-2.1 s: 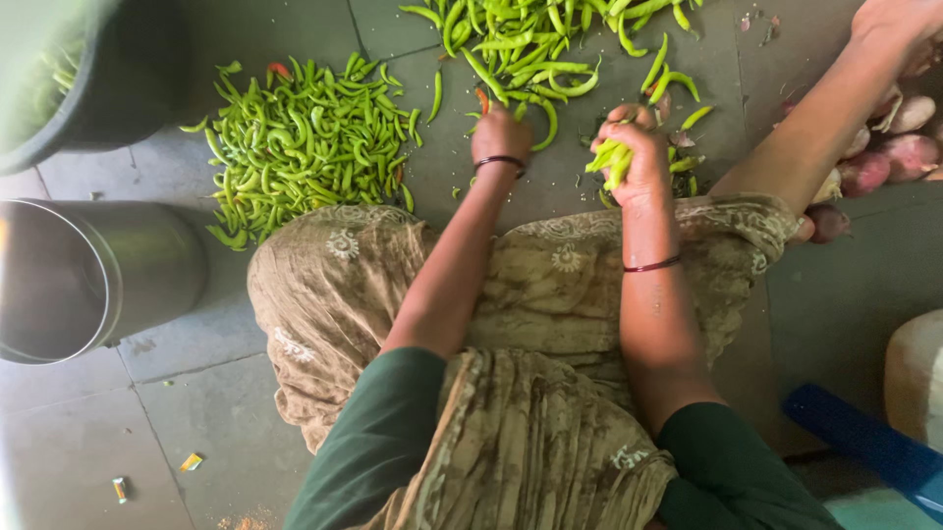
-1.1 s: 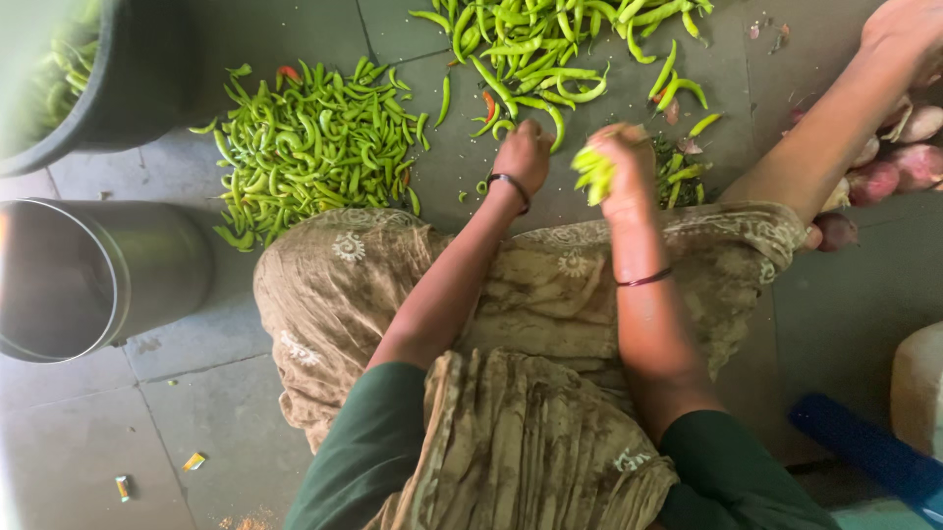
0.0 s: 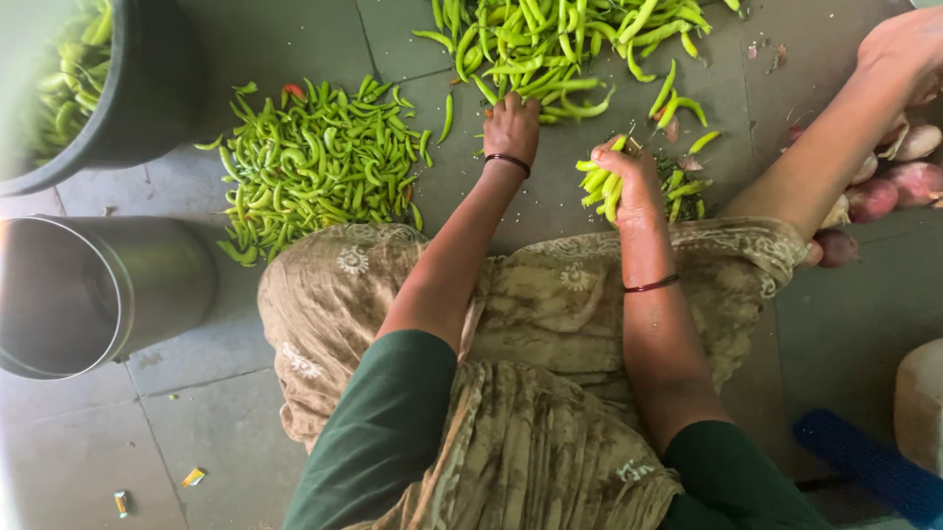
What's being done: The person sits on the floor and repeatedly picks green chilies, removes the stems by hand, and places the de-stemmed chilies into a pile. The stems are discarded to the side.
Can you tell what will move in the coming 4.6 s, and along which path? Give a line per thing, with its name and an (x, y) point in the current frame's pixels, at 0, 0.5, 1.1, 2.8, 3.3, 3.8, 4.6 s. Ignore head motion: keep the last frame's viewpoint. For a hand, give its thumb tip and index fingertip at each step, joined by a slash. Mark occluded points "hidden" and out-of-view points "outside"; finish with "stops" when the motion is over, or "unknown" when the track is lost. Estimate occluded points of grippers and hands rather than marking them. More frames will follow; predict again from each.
bunch of green chilies: (603, 184) (570, 184) (581, 188) hidden hidden hidden hidden
left hand: (528, 113)/(531, 108) (532, 177)/(532, 182) (488, 109)/(495, 82) (436, 134)/(444, 128) (447, 121)/(454, 115) (424, 106)/(429, 103) (407, 107)/(411, 106)
right hand: (604, 152)/(604, 154) (549, 177)/(551, 168) (578, 161)/(579, 147) unknown

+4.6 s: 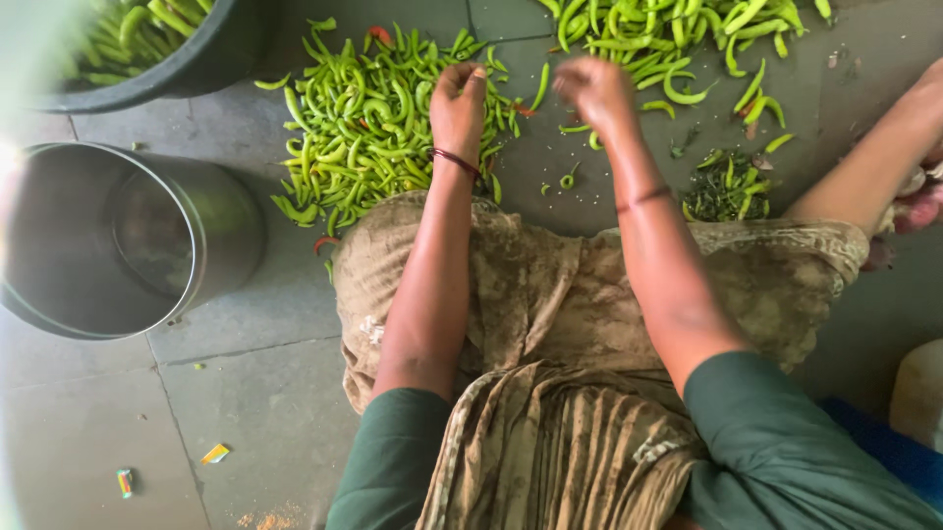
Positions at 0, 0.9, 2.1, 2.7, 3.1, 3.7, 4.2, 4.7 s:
left hand: (479, 69)/(480, 68) (468, 100)/(457, 83) (523, 99)/(518, 100) (556, 104)/(558, 112) (543, 110)/(552, 95) (500, 88)/(492, 75) (506, 88)/(501, 80) (500, 92)/(495, 83)
right hand: (567, 79)/(564, 77) (587, 92)/(586, 92) (598, 108)/(601, 108) (560, 96)/(562, 96) (569, 110)/(570, 113) (554, 178)/(557, 175) (790, 99)/(805, 97) (675, 18)/(709, 8)

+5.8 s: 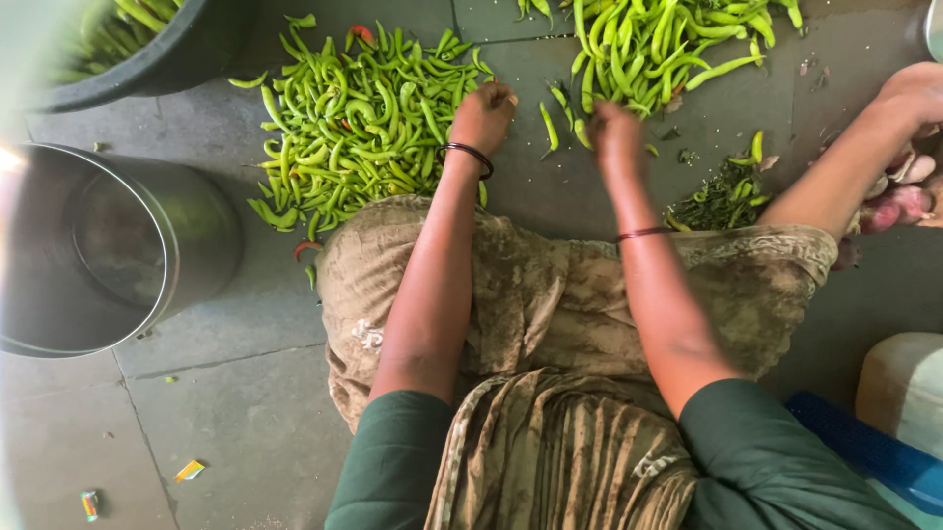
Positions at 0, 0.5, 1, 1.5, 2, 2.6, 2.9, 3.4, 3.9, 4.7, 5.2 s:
left hand: (511, 100)/(505, 96) (557, 135)/(553, 143) (566, 125)/(560, 122) (581, 207)/(597, 184) (565, 126)/(565, 124) (496, 73)/(489, 69) (496, 75)/(491, 72) (570, 118)/(566, 121) (559, 142)/(556, 147) (519, 85)/(514, 72) (549, 142)/(547, 145)
right hand: (592, 128)/(599, 112) (580, 115)/(584, 106) (562, 143)/(557, 151) (585, 133)/(578, 118) (604, 101)/(596, 106) outside outside (584, 118)/(590, 102) (575, 125)/(591, 117) (567, 85)/(572, 69) (571, 118)/(583, 112)

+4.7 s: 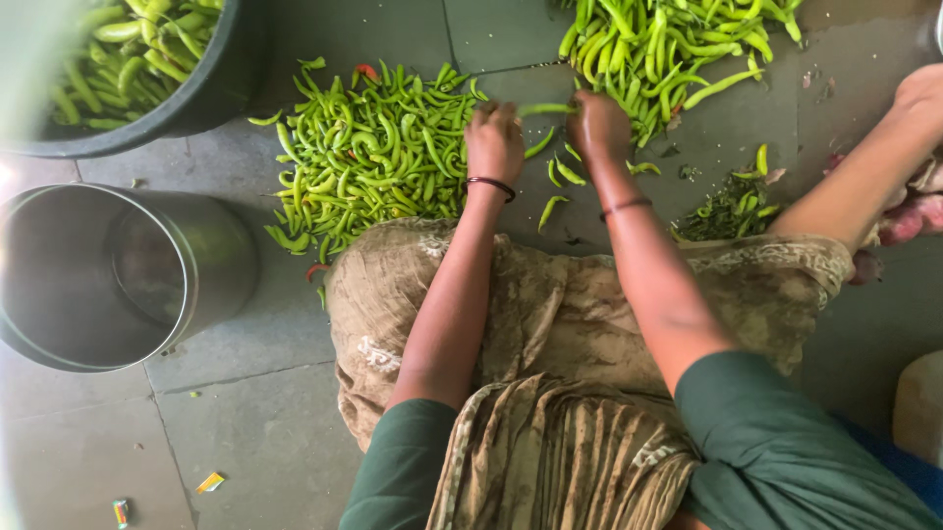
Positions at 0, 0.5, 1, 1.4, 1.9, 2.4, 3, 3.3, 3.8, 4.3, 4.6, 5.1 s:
bunch of green chilies: (587, 152) (587, 151) (552, 159) (512, 169) (582, 147) (652, 196) (627, 207) (693, 198) (719, 196) (638, 208) (661, 202) (655, 200)
left hand: (520, 118)/(515, 107) (555, 169)/(554, 172) (520, 101)/(536, 117) (496, 108)/(490, 103) (553, 154)/(547, 157) (562, 160)/(552, 158) (585, 188)/(580, 187) (552, 179)/(559, 165) (616, 167)/(619, 164) (608, 168)/(616, 155) (535, 183)/(538, 175) (528, 181)/(521, 181)
right hand: (567, 116)/(571, 101) (568, 147)/(580, 141) (539, 134)/(542, 122) (515, 167)/(514, 148) (561, 146)/(569, 141) (655, 167)/(656, 164) (628, 174)/(612, 171) (701, 165)/(702, 162) (736, 163)/(735, 156) (637, 171)/(629, 159) (663, 157)/(659, 147) (659, 159)/(656, 154)

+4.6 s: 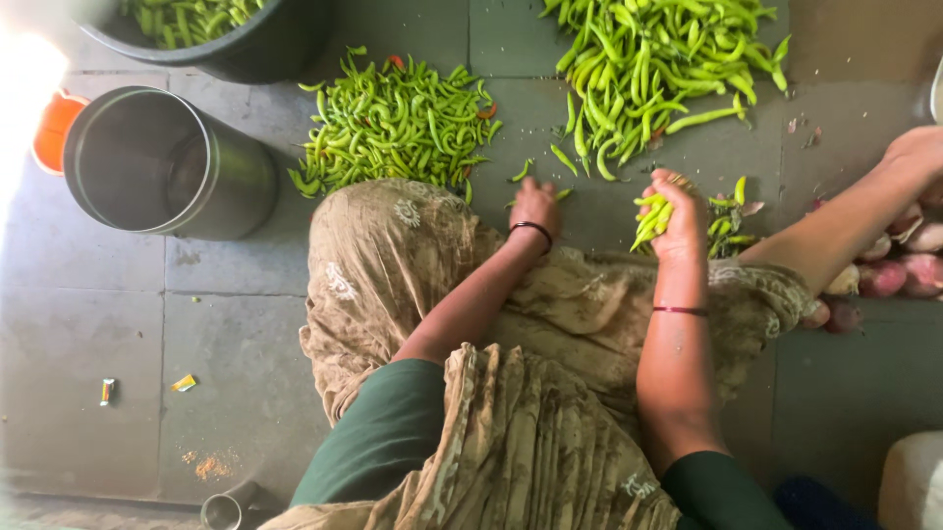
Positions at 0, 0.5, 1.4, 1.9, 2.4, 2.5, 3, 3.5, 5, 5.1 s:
bunch of green chilies: (653, 218) (649, 216) (617, 227) (600, 215) (605, 224) (597, 207) (606, 218) (663, 215) (629, 197) (625, 202)
left hand: (546, 193)/(550, 188) (541, 192)/(534, 192) (583, 223)/(580, 226) (557, 168)/(551, 176) (549, 193)/(540, 178) (553, 189)/(550, 176) (573, 205)/(573, 199) (594, 127)/(603, 118) (609, 173)/(611, 160) (609, 185)/(608, 171)
right hand: (658, 175)/(657, 168) (655, 177)/(654, 175) (604, 199)/(604, 199) (590, 196)/(595, 193) (591, 206)/(595, 190) (577, 215)/(580, 187) (605, 190)/(601, 189) (677, 184)/(675, 181) (630, 174)/(629, 161) (628, 174)/(627, 165)

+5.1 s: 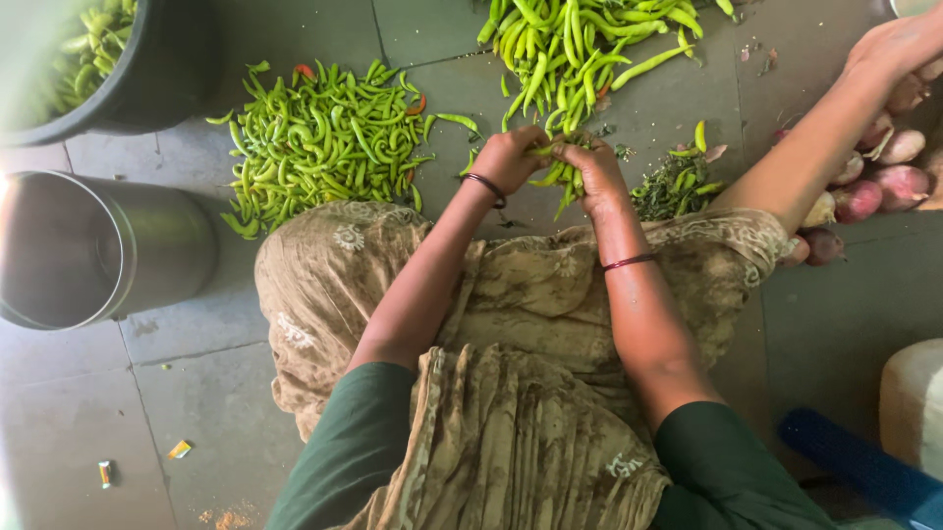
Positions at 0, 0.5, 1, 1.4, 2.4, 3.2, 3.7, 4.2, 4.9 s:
bunch of green chilies: (566, 174) (557, 161) (537, 190) (544, 179) (537, 228) hidden hidden hidden hidden
left hand: (546, 159)/(543, 144) (482, 132)/(481, 126) (515, 157)/(511, 144) (497, 154)/(492, 139) (462, 152)/(441, 154) (456, 93)/(446, 92) (444, 66)/(439, 72) (439, 91)/(434, 94) (388, 101)/(360, 83)
right hand: (562, 144)/(561, 134) (556, 137)/(558, 127) (528, 171)/(514, 154) (539, 156)/(532, 137) (520, 206)/(502, 192) outside (415, 100)/(421, 101) (452, 136)/(449, 139) (522, 140)/(533, 137)

